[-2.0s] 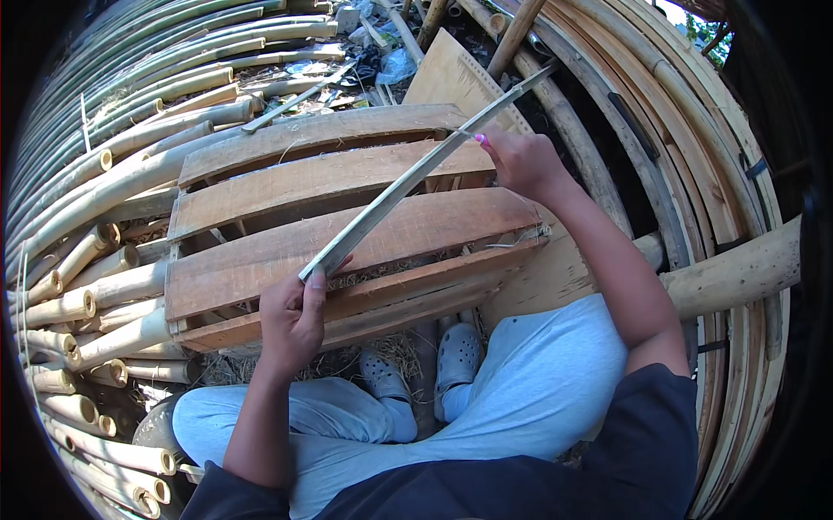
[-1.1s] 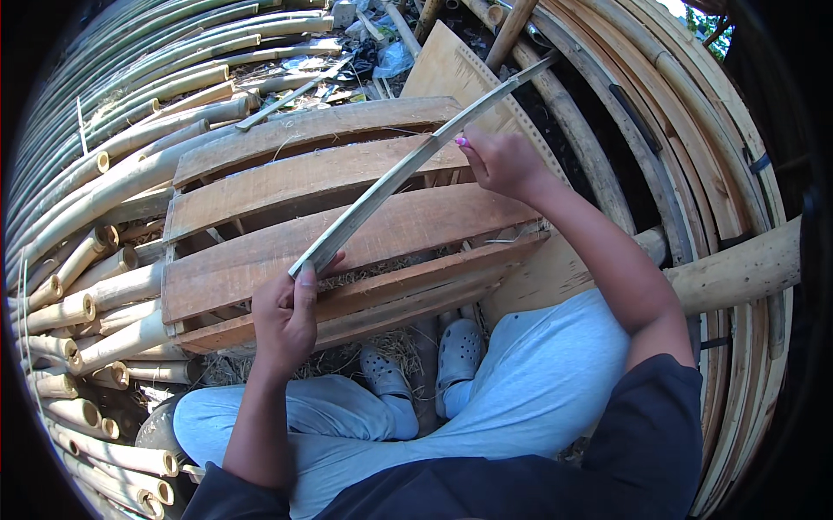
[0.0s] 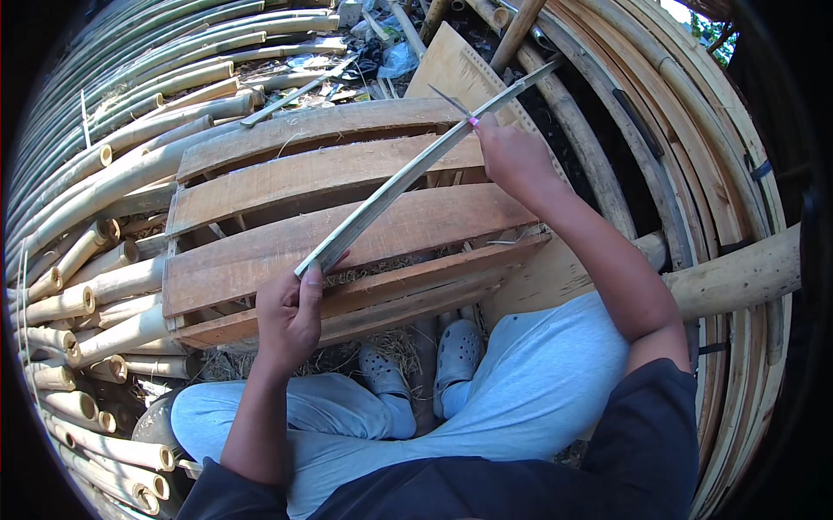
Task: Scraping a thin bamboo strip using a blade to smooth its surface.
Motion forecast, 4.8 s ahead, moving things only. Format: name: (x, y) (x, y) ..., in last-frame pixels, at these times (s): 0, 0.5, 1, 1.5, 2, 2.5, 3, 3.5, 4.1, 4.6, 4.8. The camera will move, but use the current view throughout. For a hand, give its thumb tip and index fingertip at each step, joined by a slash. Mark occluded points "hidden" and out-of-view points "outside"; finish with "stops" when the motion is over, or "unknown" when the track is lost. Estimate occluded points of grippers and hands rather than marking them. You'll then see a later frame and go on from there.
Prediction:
long thin bamboo strip: (423, 161) (414, 164) (414, 162) (412, 161) (414, 168) (420, 166) (423, 166) (415, 169) (413, 170) (428, 173) (429, 180)
pink-handled knife: (471, 118) (411, 177) (424, 166) (419, 164) (386, 202) (419, 169) (455, 140) (417, 178) (385, 209) (462, 135) (425, 174)
left hand: (314, 263)/(334, 248) (311, 267)/(332, 258) (301, 262)/(328, 252) (303, 266)/(326, 253) (310, 267)/(331, 261) (308, 261)/(330, 250) (315, 266)/(332, 260) (314, 274)/(325, 274) (313, 273)/(324, 267) (329, 277)/(334, 254) (339, 290)/(346, 268)
right hand: (477, 137)/(485, 138) (427, 195)/(436, 190) (435, 175)/(447, 173) (433, 186)/(442, 185) (418, 203)/(426, 198) (435, 187)/(446, 184) (470, 159)/(477, 161) (444, 198)/(447, 189) (414, 218)/(419, 212) (464, 147)/(479, 153) (439, 188)/(454, 188)

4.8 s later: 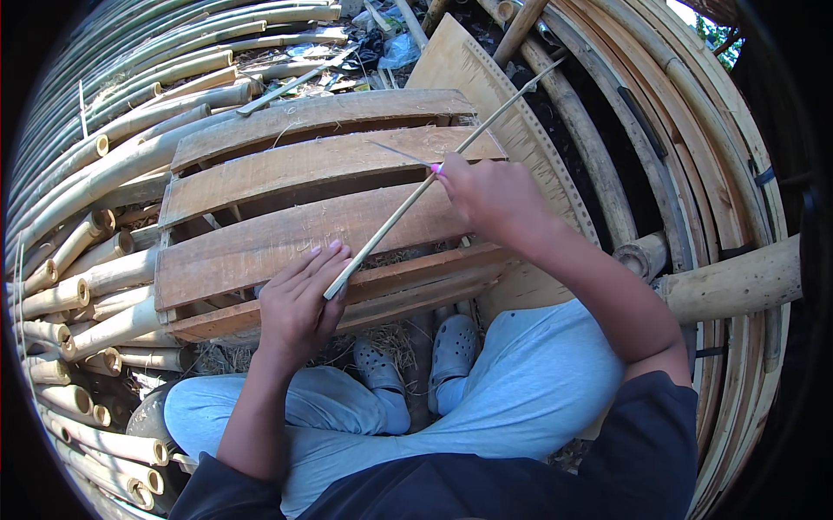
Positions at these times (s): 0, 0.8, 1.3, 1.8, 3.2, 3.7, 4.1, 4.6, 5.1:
pink-handled knife: (432, 166) (411, 201) (403, 209) (424, 173) (391, 218) (459, 147) (474, 135) (445, 158) (521, 105)
right hand: (446, 181)/(461, 182) (423, 214)/(439, 212) (417, 229)/(428, 227) (435, 187)/(450, 189) (409, 220)/(429, 217) (465, 163)/(478, 166) (474, 146)/(488, 148) (457, 155)/(470, 155) (515, 117)/(523, 118)

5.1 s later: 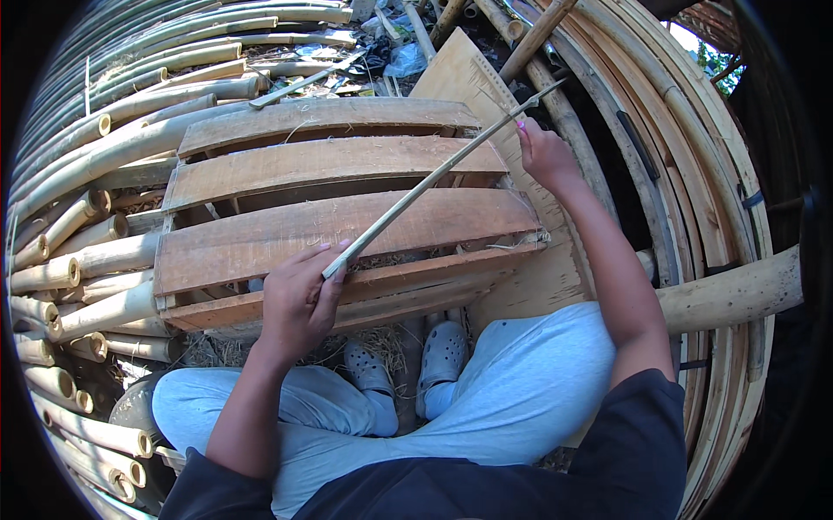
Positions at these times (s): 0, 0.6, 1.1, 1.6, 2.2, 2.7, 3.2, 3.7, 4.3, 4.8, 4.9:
pink-handled knife: (518, 122) (472, 151) (526, 117) (508, 121) (532, 121) (504, 114) (538, 115) (564, 106) (530, 118) (528, 117) (545, 111)
left hand: (340, 269)/(346, 251) (332, 268)/(340, 253) (338, 266)/(350, 251) (334, 266)/(347, 253) (330, 264)/(343, 255) (329, 269)/(340, 257) (338, 271)/(350, 251) (338, 269)/(351, 255) (337, 268)/(348, 259) (323, 264)/(339, 259) (323, 261)/(340, 255)
right hand: (513, 133)/(520, 134) (478, 154)/(485, 153) (524, 124)/(531, 129) (518, 136)/(523, 134) (534, 136)/(537, 135) (514, 135)/(516, 131) (530, 124)/(534, 132) (554, 106)/(551, 117) (528, 124)/(529, 128) (525, 125)/(521, 126) (539, 118)/(538, 122)

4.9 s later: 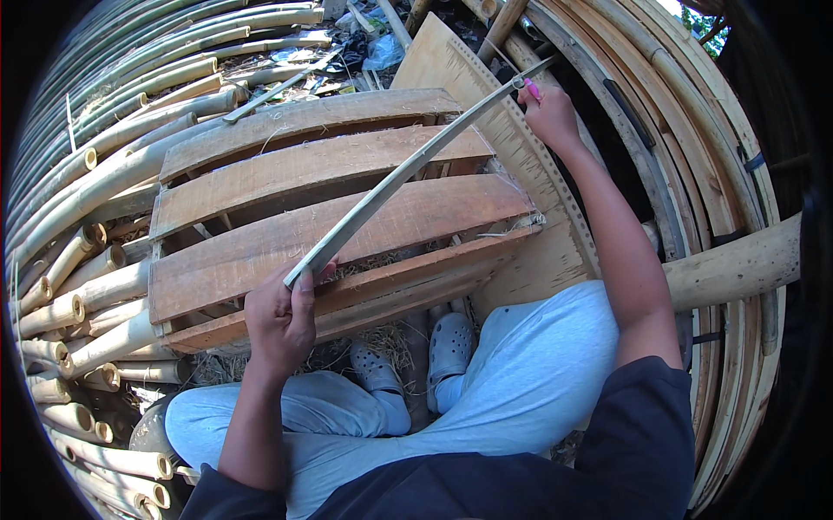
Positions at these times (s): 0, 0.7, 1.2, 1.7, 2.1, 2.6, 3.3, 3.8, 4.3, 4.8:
long thin bamboo strip: (414, 164) (420, 161) (423, 161) (417, 162) (418, 158) (422, 156) (412, 156) (422, 168) (441, 178) (445, 182)
pink-handled knife: (530, 86) (518, 98) (524, 98) (550, 95) (555, 52) (569, 106) (523, 95) (528, 92) (528, 89) (523, 86)
left hand: (307, 270)/(325, 262) (312, 270)/(318, 243) (312, 271)/(319, 266) (305, 268)/(319, 253) (305, 267)/(318, 251) (304, 265)/(320, 249) (302, 264)/(318, 247) (319, 282)/(326, 268) (340, 305)/(351, 285) (342, 309)/(356, 284)
right hand: (524, 94)/(523, 98) (523, 114)/(526, 115) (524, 111)/(530, 115) (546, 119)/(555, 115) (540, 65)/(547, 73) (569, 103)/(562, 103) (528, 94)/(527, 92) (527, 92)/(526, 97) (524, 93)/(526, 86) (533, 90)/(524, 82)

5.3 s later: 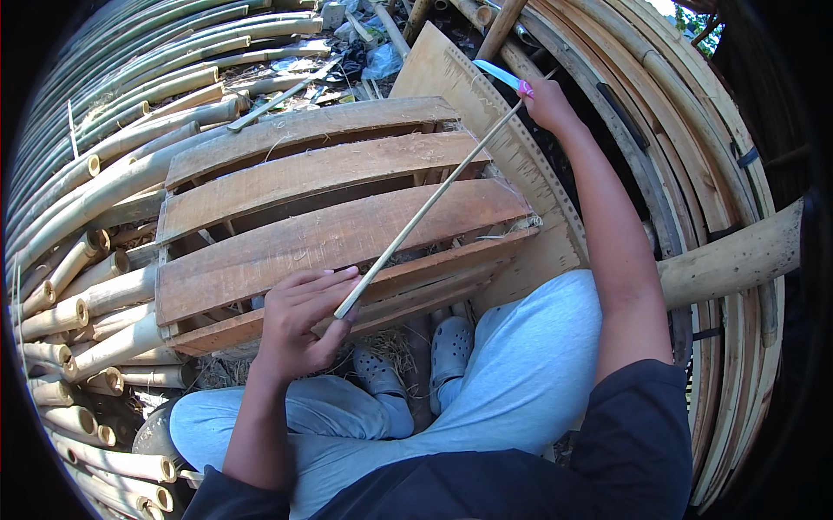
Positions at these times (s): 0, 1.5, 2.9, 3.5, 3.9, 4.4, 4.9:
long thin bamboo strip: (444, 186) (441, 183) (422, 170) stops
pink-handled knife: (521, 86) (527, 63) (529, 175) (420, 173) (500, 150) (524, 151) (490, 176)
left hand: (347, 308)/(359, 285) (348, 303)/(355, 283) (323, 274)/(340, 264) (309, 268)/(327, 251) stops
right hand: (522, 91)/(523, 92) (505, 54)/(501, 60) (541, 152)/(538, 162) (430, 175)/(445, 179) (500, 160)/(516, 172) (522, 162)/(542, 171) (498, 187)/(526, 192)

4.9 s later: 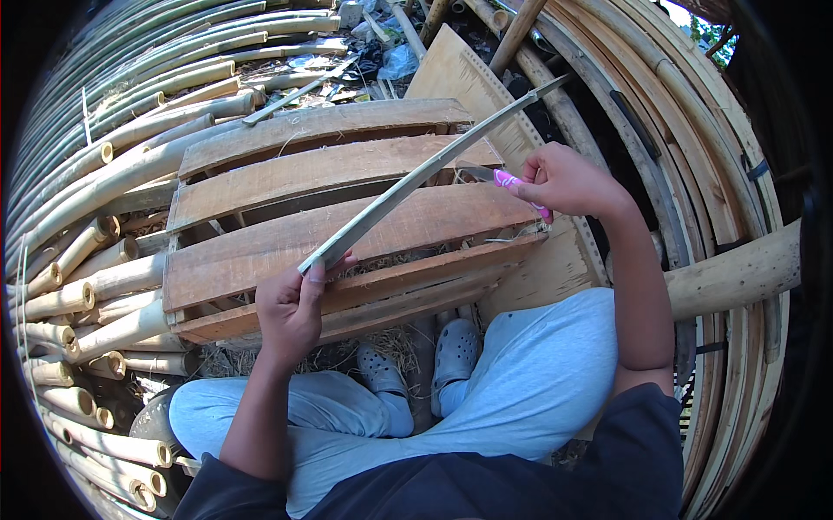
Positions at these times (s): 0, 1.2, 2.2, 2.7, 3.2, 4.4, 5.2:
long thin bamboo strip: (429, 166) (428, 169) (442, 182) (436, 179) (434, 179) (432, 179) (440, 183)
pink-handled knife: (502, 179) (443, 170) (516, 125) (362, 257) (376, 233) (388, 207) (424, 191)
left hand: (318, 262)/(337, 248) (320, 264)/(338, 248) (345, 282)/(363, 272) (337, 276)/(355, 275) (338, 273)/(362, 276) (329, 269)/(335, 264) (341, 282)/(346, 265)
right hand: (509, 191)/(538, 197) (460, 182)/(477, 188) (520, 159)/(509, 159) (369, 275)/(398, 264) (396, 227)/(419, 226) (397, 216)/(421, 216) (430, 200)/(455, 201)

